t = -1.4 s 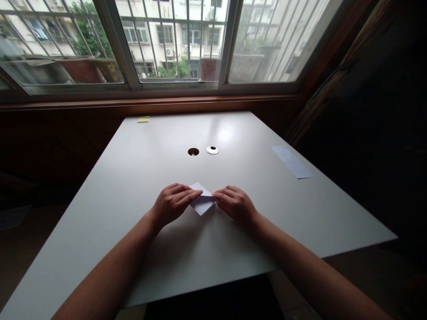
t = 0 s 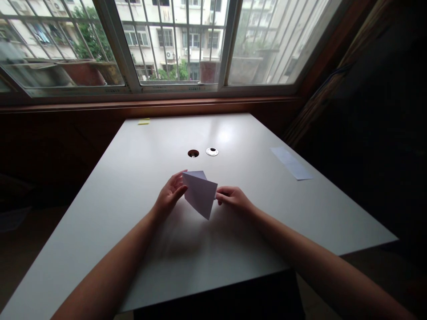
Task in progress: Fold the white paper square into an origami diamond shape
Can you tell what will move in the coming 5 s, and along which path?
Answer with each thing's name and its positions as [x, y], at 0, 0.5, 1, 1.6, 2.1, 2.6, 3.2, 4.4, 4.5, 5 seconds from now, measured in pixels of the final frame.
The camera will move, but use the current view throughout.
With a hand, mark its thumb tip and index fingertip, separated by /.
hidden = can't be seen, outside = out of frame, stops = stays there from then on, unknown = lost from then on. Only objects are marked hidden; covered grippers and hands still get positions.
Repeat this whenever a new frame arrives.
folded white paper square: [200, 193] [187, 190] [194, 200] [196, 198] [199, 188] [200, 187] [202, 186] [204, 190] stops
left hand: [186, 187]/[187, 173] [186, 183]/[186, 180] [194, 192]/[185, 171] [187, 189]/[192, 181] [198, 206]/[201, 190] [190, 204]/[201, 194] [193, 198]/[198, 198] [200, 201]/[199, 202] [200, 201]/[199, 202] [199, 201]/[201, 198]
right hand: [214, 195]/[213, 199] [203, 188]/[203, 199] [202, 194]/[200, 184] [209, 193]/[205, 184] [211, 187]/[209, 183] [210, 195]/[206, 192] [209, 196]/[205, 195] [210, 193]/[211, 195] [209, 192]/[213, 195] [209, 192]/[213, 193]

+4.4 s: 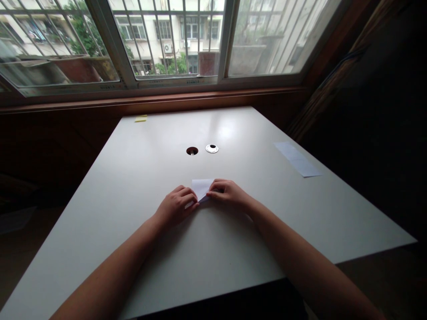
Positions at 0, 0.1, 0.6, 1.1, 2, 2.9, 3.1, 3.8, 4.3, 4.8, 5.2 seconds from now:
left hand: [198, 203]/[197, 204] [198, 203]/[196, 204] [197, 203]/[199, 200] [191, 205]/[204, 203] [198, 216]/[210, 218] [196, 218]/[209, 219] [196, 217]/[212, 213] [199, 218]/[214, 215] [196, 230]/[212, 223] [195, 219]/[210, 212] [199, 222]/[213, 215]

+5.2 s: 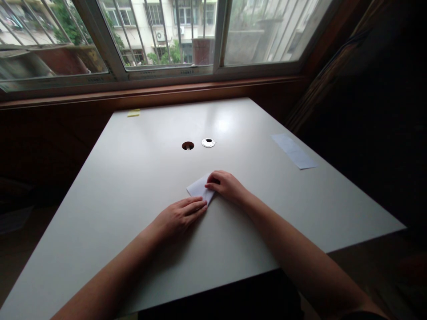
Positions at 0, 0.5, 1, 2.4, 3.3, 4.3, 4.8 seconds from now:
folded white paper square: [202, 190] [201, 190] [200, 189] [192, 185] [200, 189] stops
left hand: [195, 218]/[209, 210] [198, 220]/[210, 210] [198, 221]/[210, 209] [194, 217]/[203, 203] [196, 222]/[207, 210] stops
right hand: [207, 186]/[209, 185] [206, 184]/[206, 182] [205, 183]/[205, 182] [201, 189]/[198, 186] [208, 182]/[207, 181] stops

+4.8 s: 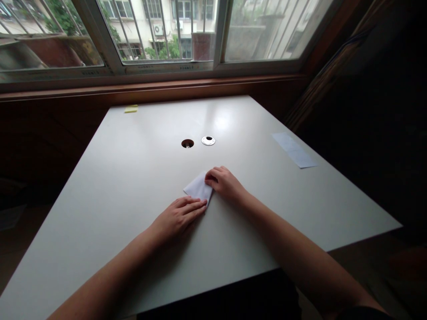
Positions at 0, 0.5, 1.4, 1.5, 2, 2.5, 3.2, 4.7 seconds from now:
left hand: [196, 219]/[208, 209] [197, 221]/[209, 211] [196, 225]/[207, 220] [195, 224]/[205, 220] [200, 225]/[211, 210] [199, 225]/[211, 211] [197, 220]/[205, 202] [191, 218]/[203, 207]
right hand: [207, 181]/[207, 181] [208, 181]/[207, 181] [208, 181]/[207, 182] [208, 181]/[207, 182] [208, 181]/[207, 182] [208, 180]/[207, 182] [205, 183]/[206, 179] [201, 193]/[201, 183]

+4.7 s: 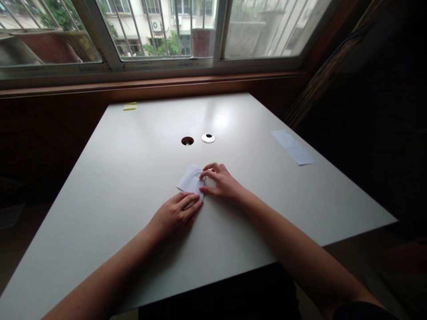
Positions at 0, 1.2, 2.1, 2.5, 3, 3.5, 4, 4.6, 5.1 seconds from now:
left hand: [192, 213]/[204, 203] [193, 215]/[205, 203] [193, 217]/[205, 205] [193, 217]/[206, 205] [194, 216]/[205, 202] [198, 212]/[205, 194] [199, 213]/[206, 196] [196, 212]/[205, 201] [194, 214]/[205, 206]
right hand: [202, 189]/[201, 179] [202, 188]/[199, 180] [202, 175]/[199, 173] [200, 175]/[200, 173] [199, 175]/[200, 173] [199, 175]/[201, 173] [200, 175]/[202, 168] [202, 184]/[204, 174] [202, 185]/[204, 175]

